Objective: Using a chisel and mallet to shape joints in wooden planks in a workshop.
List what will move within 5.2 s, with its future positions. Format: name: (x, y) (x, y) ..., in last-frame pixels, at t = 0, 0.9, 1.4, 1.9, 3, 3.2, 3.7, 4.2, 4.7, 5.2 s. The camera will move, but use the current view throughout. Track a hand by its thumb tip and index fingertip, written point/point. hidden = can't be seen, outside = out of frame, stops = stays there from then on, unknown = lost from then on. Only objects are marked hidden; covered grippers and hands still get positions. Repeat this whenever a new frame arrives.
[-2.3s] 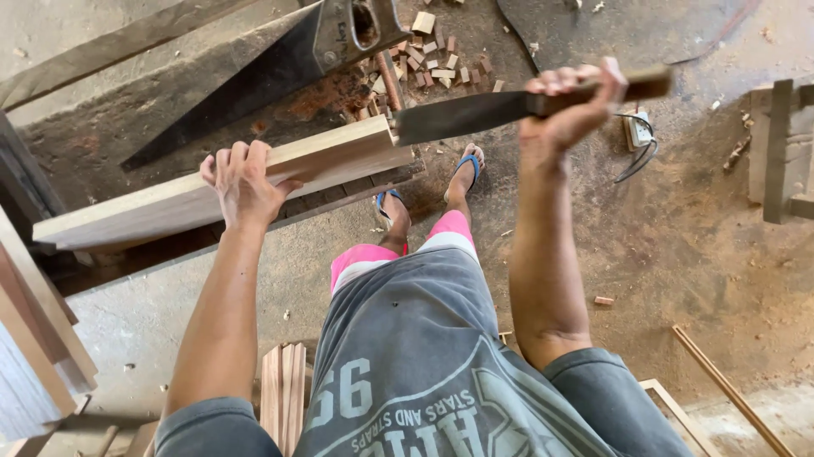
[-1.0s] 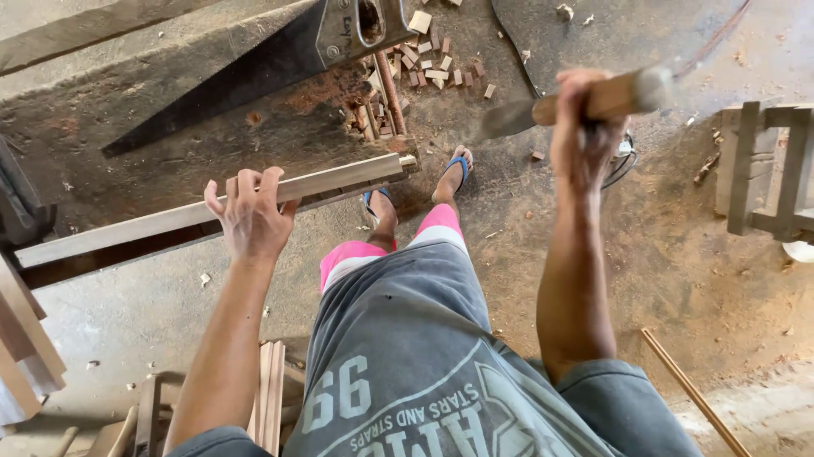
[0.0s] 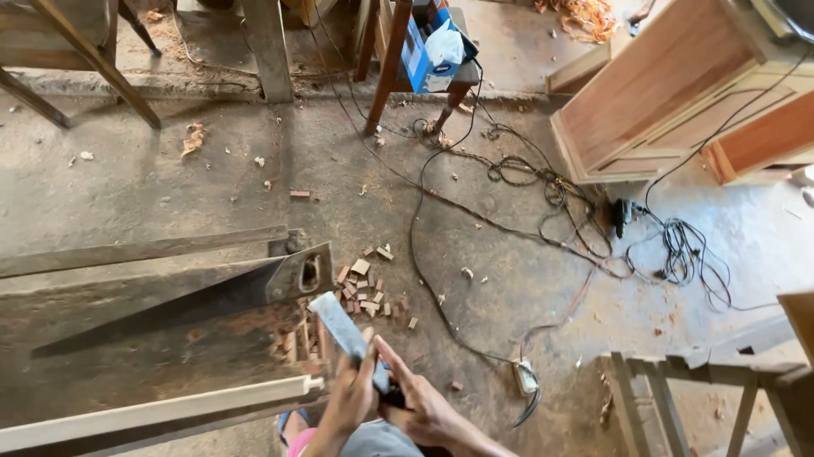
pale wooden plank with tenon: (146, 411) outside outside outside outside (115, 455) outside outside stops
wide chisel with wooden handle: (360, 349) (352, 394) (344, 397) (340, 397) (341, 396) (341, 394) (336, 381) (342, 397) (342, 396) (336, 381)
left hand: (367, 351)/(374, 339) (137, 454)/outside (129, 449)/outside (131, 449)/outside (132, 450)/outside (131, 450)/outside (130, 443)/outside (130, 453)/outside stops
right hand: (381, 410)/(381, 334) (377, 410)/(357, 388) (364, 410)/(345, 389) (363, 406)/(343, 386) (364, 408)/(346, 388) (364, 406)/(346, 387) (355, 393)/(338, 375) (365, 408)/(346, 389) (364, 407)/(347, 389) (354, 393)/(338, 376)

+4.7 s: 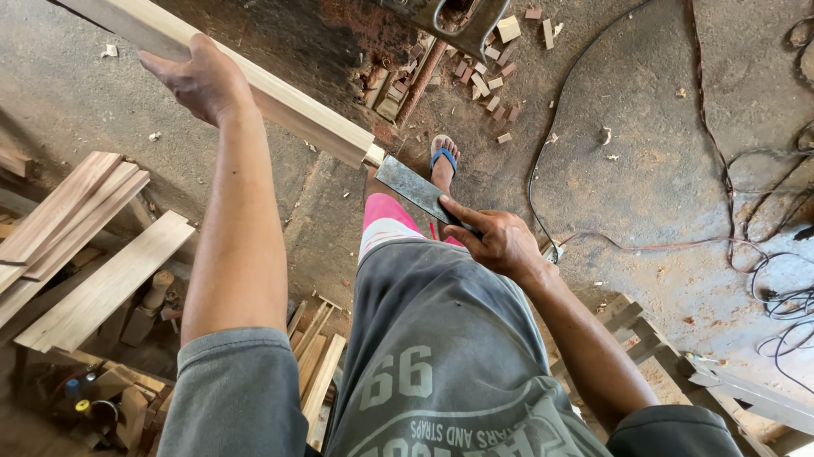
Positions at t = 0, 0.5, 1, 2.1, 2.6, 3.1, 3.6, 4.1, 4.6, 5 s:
pale wooden plank with tenon: (188, 46) (191, 55) (225, 63) (226, 57) (231, 74) (238, 77) (235, 69) (228, 64) (233, 67) (235, 66)
wide chisel with wooden handle: (435, 203) (442, 186) (438, 203) (427, 194) (438, 206) (428, 199) (459, 176) (439, 203) stops
left hand: (198, 47)/(136, 59) (201, 46)/(135, 58) (200, 47)/(136, 58) (199, 45)/(136, 54) (187, 33)/(130, 52) (180, 31)/(138, 56) (194, 40)/(142, 59) (204, 56)/(137, 70) stops
right hand: (447, 233)/(443, 200) (450, 215)/(447, 182) (449, 234)/(444, 198) (437, 224)/(433, 191) (447, 235)/(446, 199) (438, 228)/(436, 193) (460, 206)/(459, 173) (454, 233)/(448, 202) stops

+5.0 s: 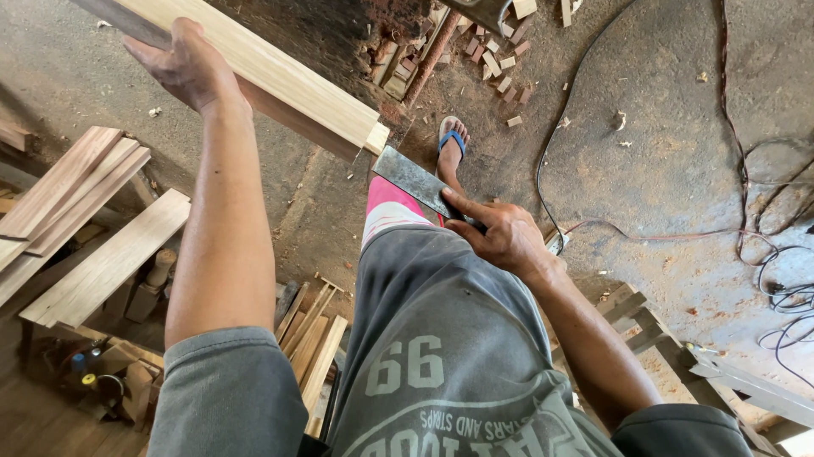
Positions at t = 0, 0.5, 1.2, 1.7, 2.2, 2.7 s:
pale wooden plank with tenon: (223, 41) (228, 42) (237, 48) (236, 52) (250, 58) (254, 63)
left hand: (192, 32)/(122, 41) (197, 31)/(122, 40) (179, 14)/(114, 34) (196, 37)/(125, 48) (172, 13)/(123, 44) (177, 21)/(131, 44)
right hand: (449, 228)/(445, 194) (450, 227)/(447, 190) (440, 218)/(436, 183) (445, 230)/(443, 197) (436, 215)/(432, 181) (436, 221)/(433, 185)

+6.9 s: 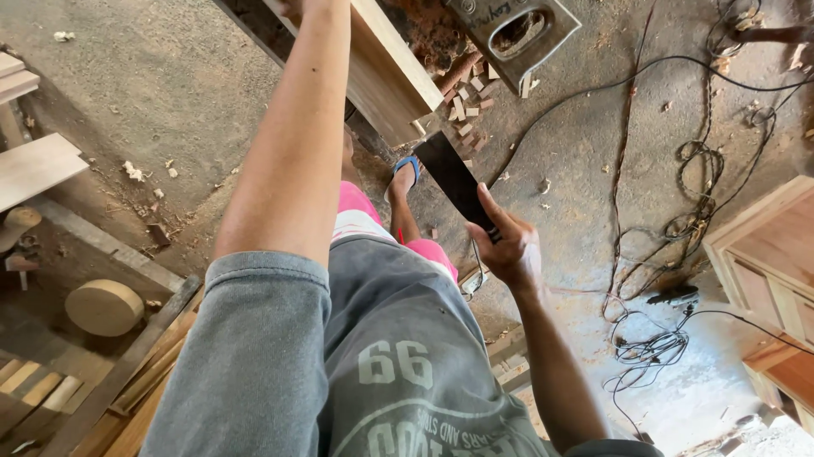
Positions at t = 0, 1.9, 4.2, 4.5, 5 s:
wide chisel with wooden handle: (473, 203) (471, 189) (465, 186) (465, 186) (459, 170)
right hand: (469, 227)/(483, 183) (468, 215)/(480, 169) (463, 216)/(476, 169) (462, 215)/(475, 168) (459, 199)/(471, 151)

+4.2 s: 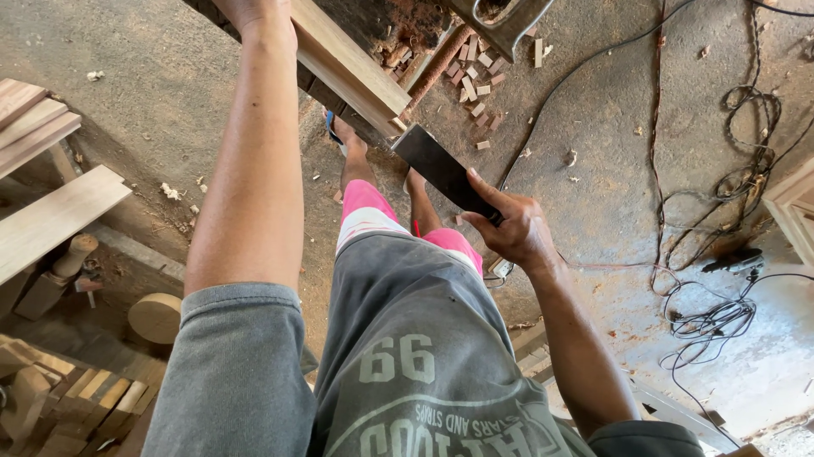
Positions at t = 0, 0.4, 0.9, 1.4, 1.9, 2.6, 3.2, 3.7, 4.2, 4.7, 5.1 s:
pale wooden plank with tenon: hidden hidden hidden hidden (276, 22) (260, 23) (258, 29) (259, 31) (260, 21) outside (270, 42)
wide chisel with wooden handle: (463, 188) (463, 189) (454, 173) (462, 184) (455, 181) (447, 198) (440, 194) (455, 196) (444, 197) (480, 187) (477, 151)
right hand: (463, 218)/(472, 170) (463, 218)/(471, 169) (458, 202)/(464, 153) (467, 216)/(472, 164) (455, 212)/(459, 161) (456, 228)/(457, 179) (442, 226)/(447, 178) (450, 221)/(452, 177) (448, 224)/(448, 179) (471, 210)/(481, 158) (467, 171)/(479, 129)

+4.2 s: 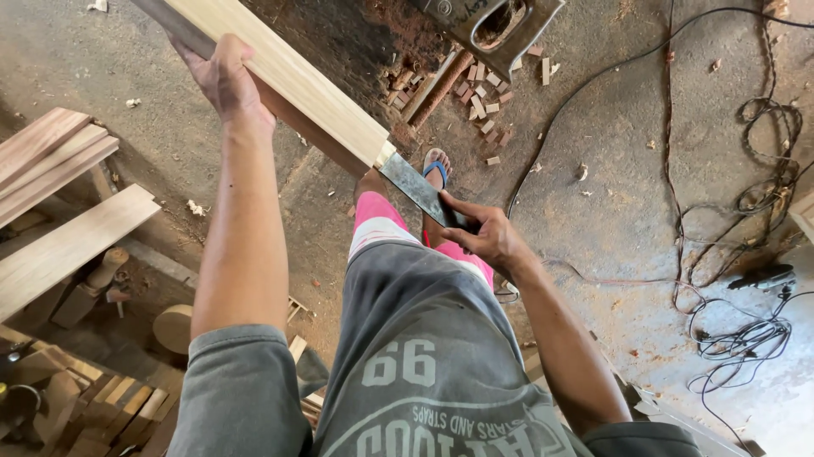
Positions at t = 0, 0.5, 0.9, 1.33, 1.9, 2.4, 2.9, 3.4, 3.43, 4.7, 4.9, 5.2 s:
pale wooden plank with tenon: (261, 56) (225, 32) (272, 73) (249, 110) outside hidden hidden hidden hidden outside hidden hidden
wide chisel with wooden handle: (439, 209) (472, 200) (465, 167) (426, 95) (417, 111) (409, 109) (453, 86) stops
left hand: (249, 55)/(169, 19) (250, 59)/(182, 29) (329, 106)/(303, 104) (286, 154)/(292, 133) outside unknown
right hand: (443, 236)/(442, 193) (465, 221)/(473, 171) (462, 184)/(471, 143) (433, 111)/(434, 69) (428, 133)/(435, 96) (416, 98)/(442, 51) (344, 45)/outside (340, 42)/(366, 0) (339, 43)/(366, 1) (308, 28)/outside (306, 40)/(331, 8) (333, 58)/(361, 34)

